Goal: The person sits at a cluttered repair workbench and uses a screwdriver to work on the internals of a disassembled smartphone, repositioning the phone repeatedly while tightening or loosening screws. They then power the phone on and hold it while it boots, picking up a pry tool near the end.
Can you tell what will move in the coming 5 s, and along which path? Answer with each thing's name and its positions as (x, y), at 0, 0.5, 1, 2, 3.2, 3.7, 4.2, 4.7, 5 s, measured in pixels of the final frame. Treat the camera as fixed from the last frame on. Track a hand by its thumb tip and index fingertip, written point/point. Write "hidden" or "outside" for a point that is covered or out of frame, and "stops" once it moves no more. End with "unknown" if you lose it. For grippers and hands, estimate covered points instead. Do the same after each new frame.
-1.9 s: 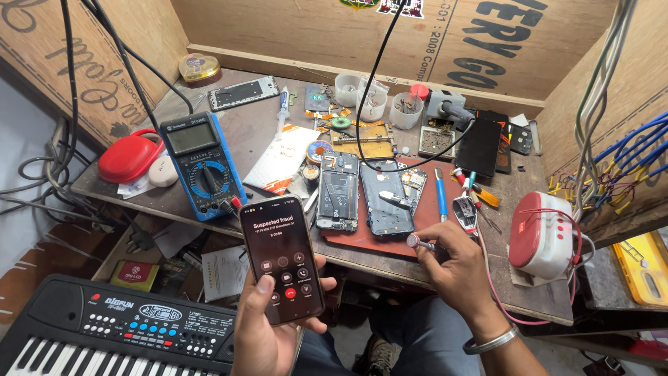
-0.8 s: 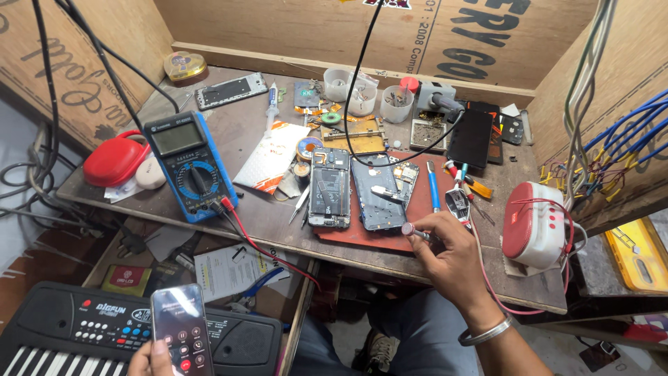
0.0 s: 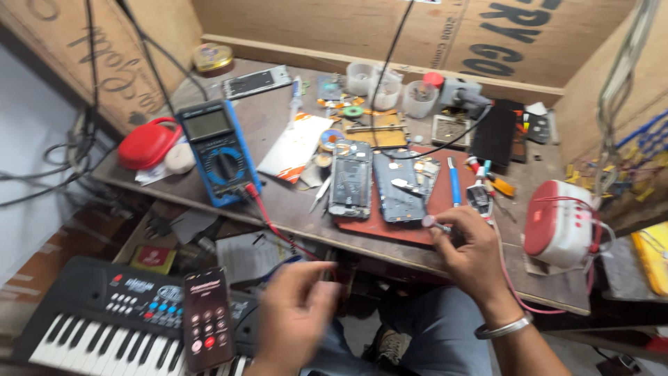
precision screwdriver with pink cap: (437, 225) (438, 227) (440, 228) (448, 210) (450, 197) (451, 210) (454, 211) (450, 211) (410, 202)
left hand: (329, 287)/(325, 270) (404, 227)/(401, 220) (390, 211)/(387, 202) (378, 205)/(374, 198) (337, 185)/(322, 168) (356, 197)/(324, 158) (346, 181)/(334, 157) (328, 176)/(357, 159) (330, 181)/(349, 161)
right hand: (431, 229)/(434, 222) (431, 229)/(435, 223) (432, 228)/(435, 222) (437, 212)/(437, 204) (448, 208)/(447, 194) (448, 220)/(448, 209) (451, 220)/(448, 210) (444, 221)/(438, 208) (402, 212)/(407, 198)

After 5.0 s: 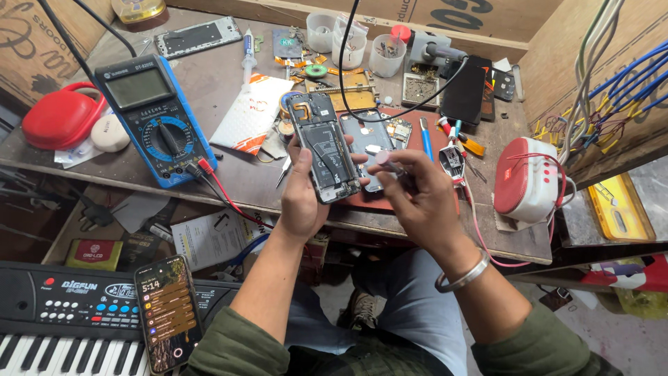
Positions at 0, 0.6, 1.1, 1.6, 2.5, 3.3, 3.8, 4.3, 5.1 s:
precision screwdriver with pink cap: (390, 164) (370, 180) (369, 180) (368, 184) (370, 194) (369, 205) (367, 206) (372, 211) (374, 210)
left hand: (303, 147)/(321, 124) (317, 155)/(313, 132) (314, 156)/(311, 134) (314, 156)/(311, 135) (296, 151)/(337, 139) (296, 150)/(342, 140) stops
right hand: (383, 175)/(387, 160) (362, 183)/(372, 167) (361, 181)/(370, 172) (362, 185)/(370, 171) (357, 194)/(374, 176) (356, 206)/(360, 195) (357, 202)/(359, 192) stops

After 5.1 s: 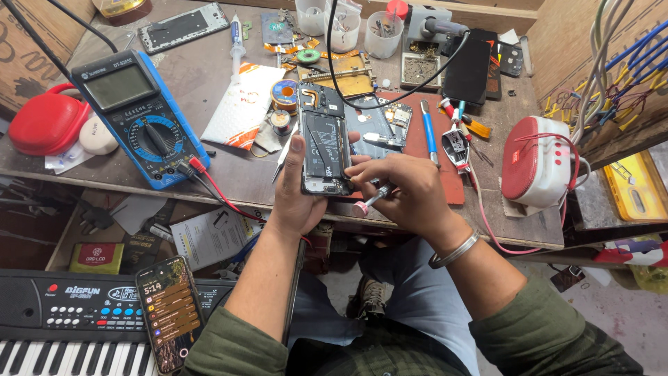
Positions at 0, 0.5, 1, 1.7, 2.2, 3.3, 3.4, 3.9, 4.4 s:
opened smartphone with exposed battery: (325, 140) (324, 140) (315, 140) (310, 142) (310, 146) (317, 155) (320, 167) (333, 191) (336, 195)
precision screwdriver with pink cap: (376, 197) (381, 198) (378, 204) (363, 198) (388, 208) (396, 206) (422, 198) (413, 143) (368, 120)
left hand: (291, 138)/(340, 128) (290, 138)/(340, 128) (296, 147)/(313, 123) (305, 144)/(308, 125) (311, 154)/(307, 130) (294, 148)/(334, 121) (281, 149)/(333, 122) (283, 148)/(316, 120) (292, 144)/(331, 125)
right hand: (361, 186)/(362, 177) (359, 185)/(362, 173) (354, 199)/(349, 176) (363, 190)/(352, 169) (365, 195)/(365, 169) (373, 203)/(370, 185) (392, 197)/(388, 183) (420, 155)/(415, 104) (353, 136)/(389, 80)

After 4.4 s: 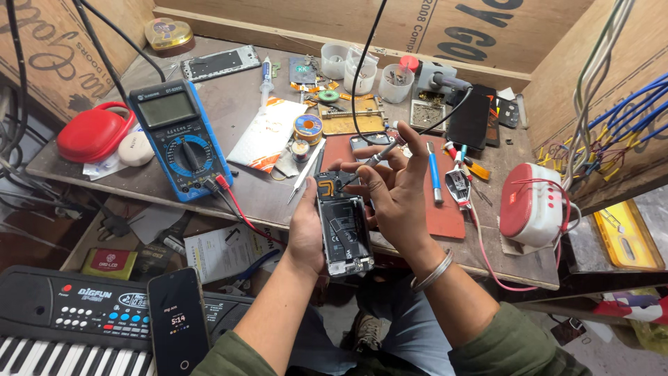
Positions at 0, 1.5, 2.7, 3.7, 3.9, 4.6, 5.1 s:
precision screwdriver with pink cap: (378, 158) (341, 171) (413, 145) (394, 153) (368, 158) (353, 172) (353, 164)
right hand: (364, 170)/(398, 125) (349, 166)/(347, 138) (406, 154)/(435, 107) (378, 163)/(407, 115) (358, 167)/(408, 107) (348, 183)/(358, 144) (348, 163)/(344, 136)

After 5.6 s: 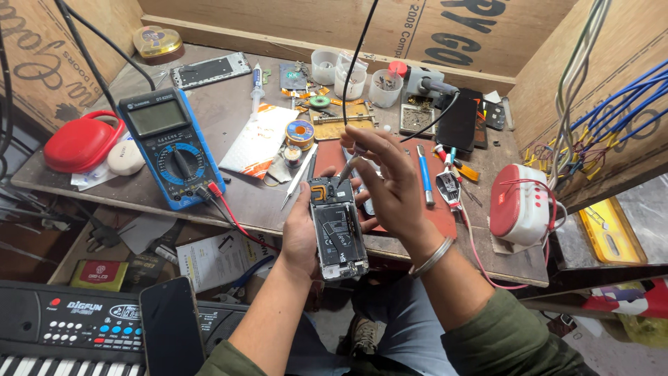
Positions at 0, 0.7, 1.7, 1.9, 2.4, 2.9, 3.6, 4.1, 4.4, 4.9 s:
precision screwdriver with pink cap: (348, 170) (370, 164) (379, 173) (370, 184) (369, 180) (369, 178) (371, 173) (411, 158) (414, 165) (407, 152)
right hand: (355, 164)/(353, 132) (360, 179)/(395, 122) (370, 190)/(399, 136) (366, 198)/(385, 155) (363, 192)/(369, 164) (377, 178)/(379, 149) (357, 191)/(389, 139) (393, 174)/(435, 120) (399, 173)/(404, 164) (394, 162)/(403, 130)

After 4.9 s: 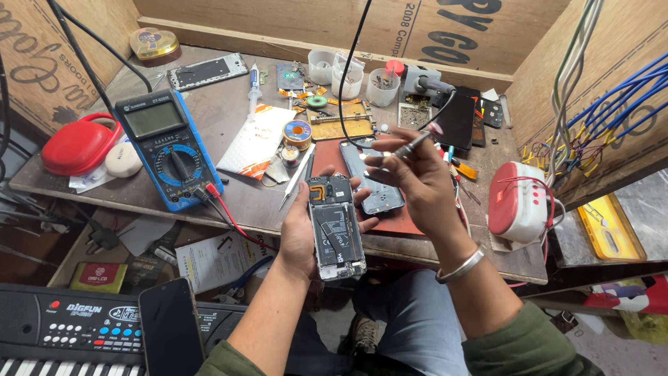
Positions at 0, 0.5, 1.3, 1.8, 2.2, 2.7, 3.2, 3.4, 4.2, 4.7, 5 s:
precision screwdriver with pink cap: (405, 150) (362, 149) (345, 163) (351, 157) (350, 160) (359, 153) (416, 162) (417, 165) (350, 157) (337, 166) (334, 166)
left hand: (299, 181)/(335, 167) (299, 178)/(338, 163) (301, 183)/(339, 170) (303, 181)/(340, 168) (303, 181)/(340, 169) (303, 179)/(341, 167) (301, 181)/(337, 170) (302, 181)/(338, 169) (304, 179)/(340, 177) (305, 179)/(347, 178) (302, 181)/(347, 176)
right hand: (392, 160)/(401, 129) (350, 162)/(379, 111) (348, 152)/(344, 128) (350, 159)/(357, 129) (351, 159)/(354, 129) (351, 170)/(376, 112) (399, 168)/(403, 161) (400, 170)/(405, 167) (337, 173)/(370, 113) (325, 173)/(328, 138) (327, 165)/(330, 132)

